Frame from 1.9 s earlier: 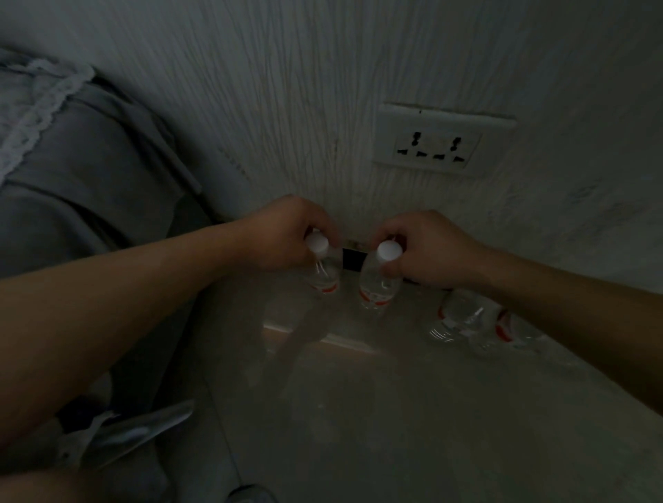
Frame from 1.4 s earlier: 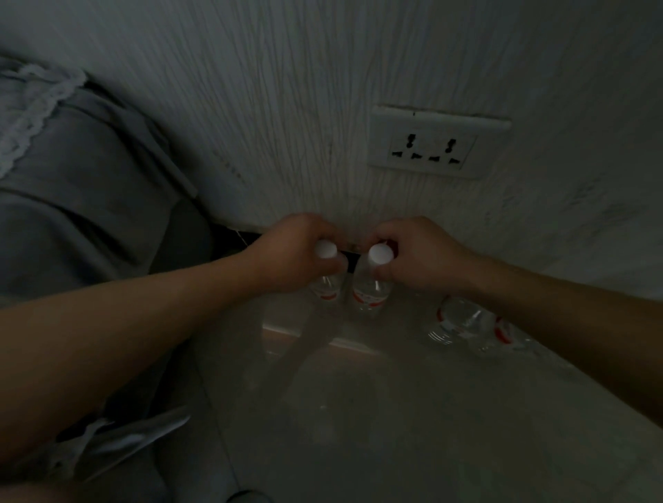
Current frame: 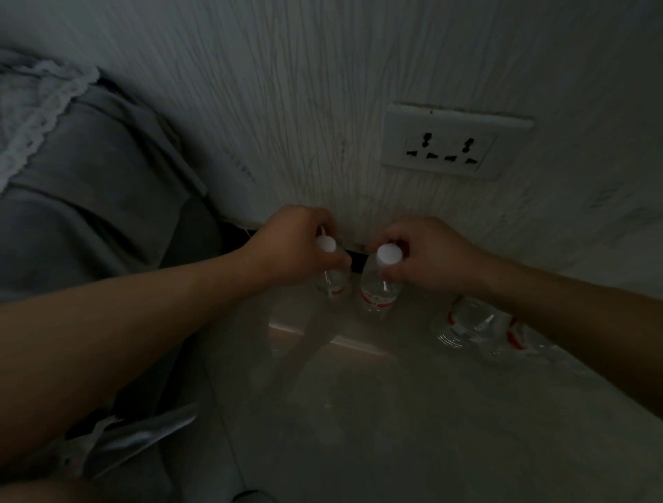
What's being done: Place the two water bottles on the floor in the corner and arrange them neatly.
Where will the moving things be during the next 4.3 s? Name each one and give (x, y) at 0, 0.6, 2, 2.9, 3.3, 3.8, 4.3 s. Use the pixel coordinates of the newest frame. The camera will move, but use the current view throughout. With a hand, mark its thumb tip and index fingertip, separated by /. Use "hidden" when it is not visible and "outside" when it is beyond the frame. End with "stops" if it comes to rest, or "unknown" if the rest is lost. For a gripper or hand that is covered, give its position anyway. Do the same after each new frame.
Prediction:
clear water bottle with white cap and red label: (331, 272) (323, 261) (309, 254) (309, 254) (307, 254) (307, 254) (333, 246)
clear water bottle with white cap and red label: (381, 282) (375, 265) (347, 261) (348, 260) (347, 259) (348, 259) (361, 242)
left hand: (349, 258)/(333, 237) (325, 237)/(334, 221) (314, 230)/(319, 216) (310, 235)/(319, 216) (313, 239)/(318, 218) (320, 245)/(321, 220) (365, 242)/(358, 210)
right hand: (380, 271)/(373, 255) (375, 251)/(368, 235) (347, 243)/(345, 229) (346, 247)/(348, 225) (353, 246)/(345, 216) (352, 248)/(346, 216) (405, 263)/(405, 205)

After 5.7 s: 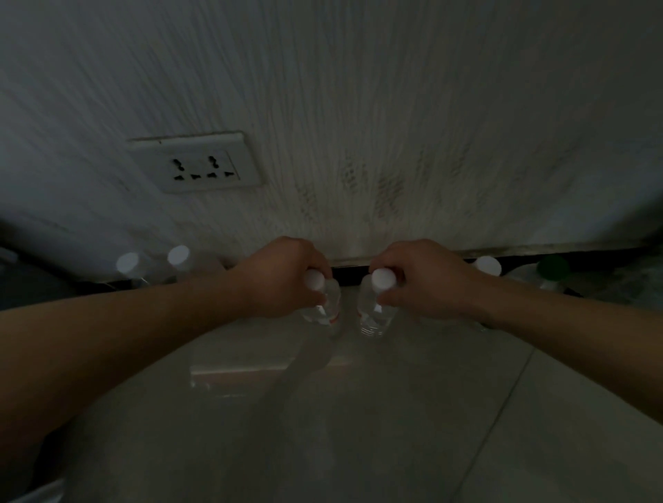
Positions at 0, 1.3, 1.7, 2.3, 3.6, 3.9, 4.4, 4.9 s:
clear water bottle with white cap and red label: (323, 303) (274, 310) (272, 309) (267, 305) (258, 286) (245, 283) (235, 286) (233, 283)
clear water bottle with white cap and red label: (377, 303) (329, 302) (329, 304) (330, 302) (314, 289) (304, 277) (296, 274) (296, 276)
left hand: (326, 296)/(331, 272) (275, 301)/(280, 274) (272, 290)/(263, 279) (255, 296)/(271, 281) (246, 267)/(259, 249) (236, 260)/(248, 245) (225, 262)/(239, 248) (224, 257)/(237, 244)
right hand: (379, 293)/(372, 278) (306, 296)/(317, 276) (317, 305)/(304, 282) (316, 303)/(306, 283) (281, 283)/(287, 262) (267, 272)/(277, 251) (255, 259)/(270, 244) (257, 263)/(260, 247)

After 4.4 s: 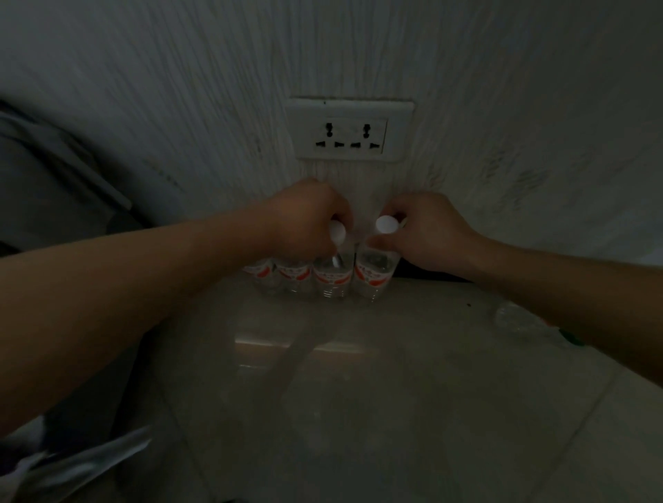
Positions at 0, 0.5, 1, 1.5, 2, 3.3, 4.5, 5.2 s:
clear water bottle with white cap and red label: (335, 264) (335, 261) (333, 263) (333, 264) (332, 264) (333, 281) stops
clear water bottle with white cap and red label: (377, 260) (376, 262) (373, 263) (372, 265) (372, 266) (362, 284) stops
clear water bottle with white cap and red label: (520, 317) (520, 317) (520, 317) (520, 317) (520, 317) (520, 317) (494, 290) (432, 276)
water bottle with green cap and green label: (573, 337) (573, 337) (573, 337) (573, 337) (573, 337) (573, 337) (565, 311) (482, 287)
left hand: (336, 239)/(347, 226) (334, 233)/(345, 221) (331, 239)/(342, 226) (331, 247)/(344, 229) (338, 254)/(349, 225) (531, 283)/(539, 226) (599, 291)/(590, 273) (486, 263)/(499, 243)
right hand: (365, 240)/(379, 226) (367, 244)/(369, 228) (364, 247)/(366, 231) (363, 250)/(366, 231) (364, 258)/(371, 235) (567, 286)/(554, 229) (659, 306)/(640, 278) (537, 277)/(522, 253)

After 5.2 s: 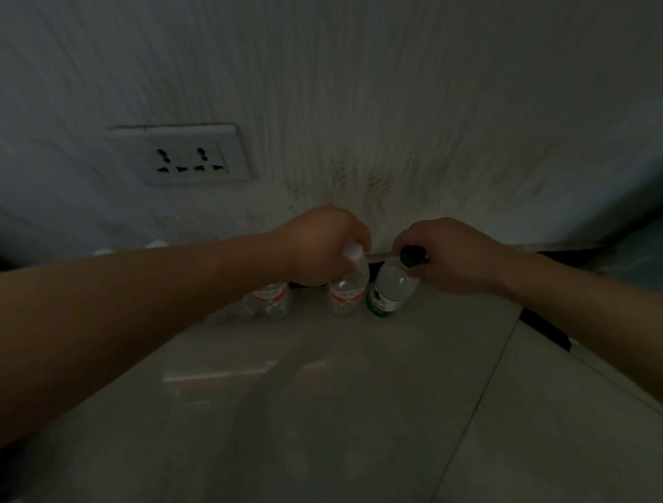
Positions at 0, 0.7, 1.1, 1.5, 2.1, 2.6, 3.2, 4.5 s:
clear water bottle with white cap and red label: (349, 280) (316, 283) (315, 280) (314, 279) (309, 279) (308, 280) (306, 279) (267, 256)
water bottle with green cap and green label: (394, 283) (346, 275) (349, 274) (342, 273) (335, 274) (336, 274) (339, 274) (296, 269)
left hand: (355, 264)/(366, 244) (306, 264)/(320, 250) (310, 260)/(323, 244) (310, 261)/(320, 243) (307, 253)/(315, 248) (307, 258)/(317, 245) (311, 268)/(319, 242) (169, 257)/(173, 223)
right hand: (404, 269)/(391, 250) (372, 260)/(341, 252) (359, 267)/(345, 239) (350, 261)/(337, 236) (346, 260)/(330, 239) (347, 262)/(330, 237) (347, 267)/(333, 234) (283, 230)/(282, 193)

